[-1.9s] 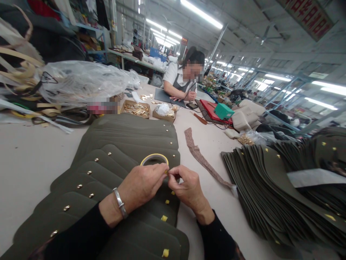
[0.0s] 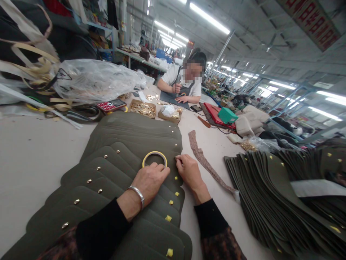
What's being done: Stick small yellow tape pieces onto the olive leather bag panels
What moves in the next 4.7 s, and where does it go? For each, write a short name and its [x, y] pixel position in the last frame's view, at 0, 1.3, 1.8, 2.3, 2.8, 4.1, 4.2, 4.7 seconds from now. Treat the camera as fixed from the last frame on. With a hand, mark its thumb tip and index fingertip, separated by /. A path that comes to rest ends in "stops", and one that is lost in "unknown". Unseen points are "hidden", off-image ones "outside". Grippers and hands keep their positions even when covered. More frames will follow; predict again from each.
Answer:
yellow tape roll: [155, 162] [141, 173] [161, 165] [158, 166] [161, 164] [150, 163] [151, 163] [157, 161]
small yellow tape piece: [176, 158] [171, 180] [172, 185] stops
small yellow tape piece: hidden hidden hidden hidden [176, 170] [172, 171] [173, 171] [171, 183]
left hand: [163, 174]/[165, 176] [150, 184]/[155, 187] [172, 173]/[178, 158] [169, 176]/[172, 170] [172, 177]/[172, 183] [160, 172]/[163, 175] [162, 173]/[163, 176] [165, 172]/[170, 171]
right hand: [179, 160]/[174, 159] [177, 181]/[175, 173] [179, 174]/[173, 169] [176, 175]/[172, 178] [177, 167]/[176, 170] [177, 173]/[172, 175] [176, 172]/[171, 173] [174, 182]/[172, 185]

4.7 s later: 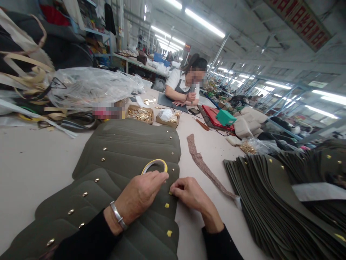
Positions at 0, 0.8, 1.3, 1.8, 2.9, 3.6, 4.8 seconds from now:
yellow tape roll: [155, 170] [154, 173] [154, 170] [153, 171] [150, 167] [154, 172] [144, 169]
small yellow tape piece: hidden hidden [176, 171] [171, 170] [172, 191] hidden [167, 205]
left hand: [163, 182]/[168, 181] [163, 183]/[167, 183] [164, 183]/[166, 186] [161, 184]/[163, 187] [162, 177]/[164, 175] [163, 184]/[169, 175] [156, 179]/[157, 182]
right hand: [173, 190]/[171, 194] [174, 185]/[168, 188] [178, 169]/[177, 172] [174, 170]/[171, 172] [174, 189]/[171, 193] [172, 183]/[166, 186] [172, 185]/[170, 189]

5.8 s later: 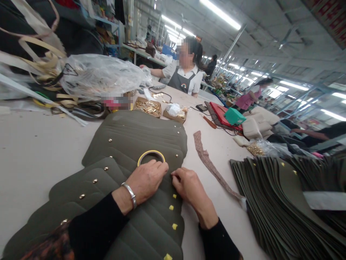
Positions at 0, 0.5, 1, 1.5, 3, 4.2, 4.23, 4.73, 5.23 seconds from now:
yellow tape roll: [151, 161] [157, 162] [160, 163] [158, 160] [152, 161] [155, 163] [154, 162] [147, 154] [147, 159]
left hand: [163, 172]/[163, 175] [168, 173]/[176, 163] [168, 176]/[175, 169] [170, 171]/[168, 178] [163, 171]/[164, 173] [165, 172]/[166, 176] [166, 172]/[166, 177] [158, 165]/[160, 166] [156, 170]/[159, 173]
right hand: [175, 176]/[170, 177] [180, 172]/[175, 171] [177, 177]/[172, 180] [174, 169]/[172, 171] [177, 165]/[174, 166] [174, 173]/[171, 175] [175, 172]/[172, 174] [176, 166]/[174, 170] [173, 177]/[170, 182]

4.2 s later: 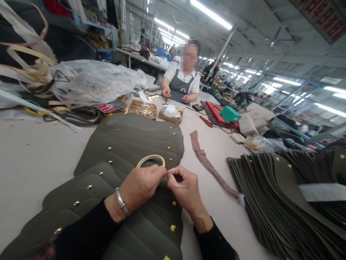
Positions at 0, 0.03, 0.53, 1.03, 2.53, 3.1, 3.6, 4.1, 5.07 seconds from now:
yellow tape roll: [151, 165] [150, 165] [144, 157] [143, 162] [154, 164] [153, 166] [150, 162] [147, 160] [151, 159]
small yellow tape piece: [167, 172] [167, 172] [172, 171] hidden [166, 184] stops
left hand: [162, 174]/[162, 178] [162, 174]/[162, 179] [155, 167]/[157, 168] [153, 173]/[156, 175] [161, 175]/[171, 162] [161, 177]/[169, 173] [160, 173]/[162, 177] [155, 172]/[159, 174] unknown
right hand: [171, 175]/[167, 177] [171, 173]/[168, 175] [173, 168]/[171, 171] [170, 178]/[168, 184] [173, 174]/[168, 172] [170, 177]/[166, 179] [168, 169]/[166, 170] [171, 164]/[169, 167] [170, 166]/[166, 164]

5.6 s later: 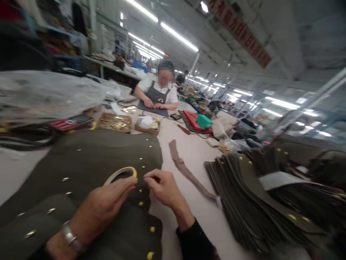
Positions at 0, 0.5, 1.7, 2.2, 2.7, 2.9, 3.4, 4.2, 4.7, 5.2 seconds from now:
yellow tape roll: [121, 180] [114, 184] [108, 184] [107, 183] [110, 181] [109, 184] [112, 183] [109, 186] [107, 186] [106, 187]
small yellow tape piece: hidden hidden [133, 193] [133, 199] [133, 205] stops
left hand: [125, 193]/[132, 183] [126, 192]/[133, 180] [120, 195]/[124, 197] [120, 193]/[124, 194] [123, 190]/[130, 185] [124, 190]/[132, 173] [126, 192]/[130, 189] [123, 197]/[126, 199] stops
right hand: [142, 184]/[137, 185] [137, 188]/[131, 193] [138, 194]/[133, 200] [137, 196]/[133, 199] [138, 201]/[135, 208] [137, 187]/[132, 186] [136, 189]/[131, 192] [142, 178]/[141, 180] [142, 178]/[140, 181] [140, 179]/[138, 177]

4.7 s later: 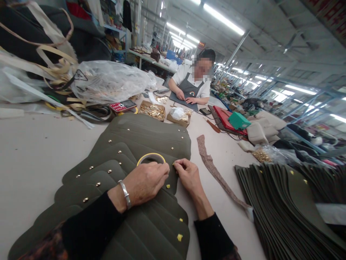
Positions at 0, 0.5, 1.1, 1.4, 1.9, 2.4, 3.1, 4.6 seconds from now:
yellow tape roll: [151, 163] [150, 164] [147, 161] [143, 159] [153, 161] [152, 160] [149, 158] [149, 162]
small yellow tape piece: [174, 164] [172, 165] [171, 164] [171, 188] [172, 188] [172, 188] [172, 188] hidden
small yellow tape piece: hidden hidden hidden hidden hidden [168, 169] [174, 179] [166, 178]
left hand: [166, 175]/[164, 178] [164, 174]/[163, 178] [162, 172]/[162, 175] [157, 167]/[159, 170] [164, 171]/[172, 154] [164, 171]/[165, 173] [159, 170]/[162, 171] [159, 174]/[161, 177]
right hand: [176, 164]/[174, 166] [175, 164]/[172, 163] [174, 164]/[172, 166] [175, 185]/[173, 189] [172, 172]/[167, 168] [174, 172]/[169, 174] [174, 185]/[174, 180] [174, 177]/[170, 178]

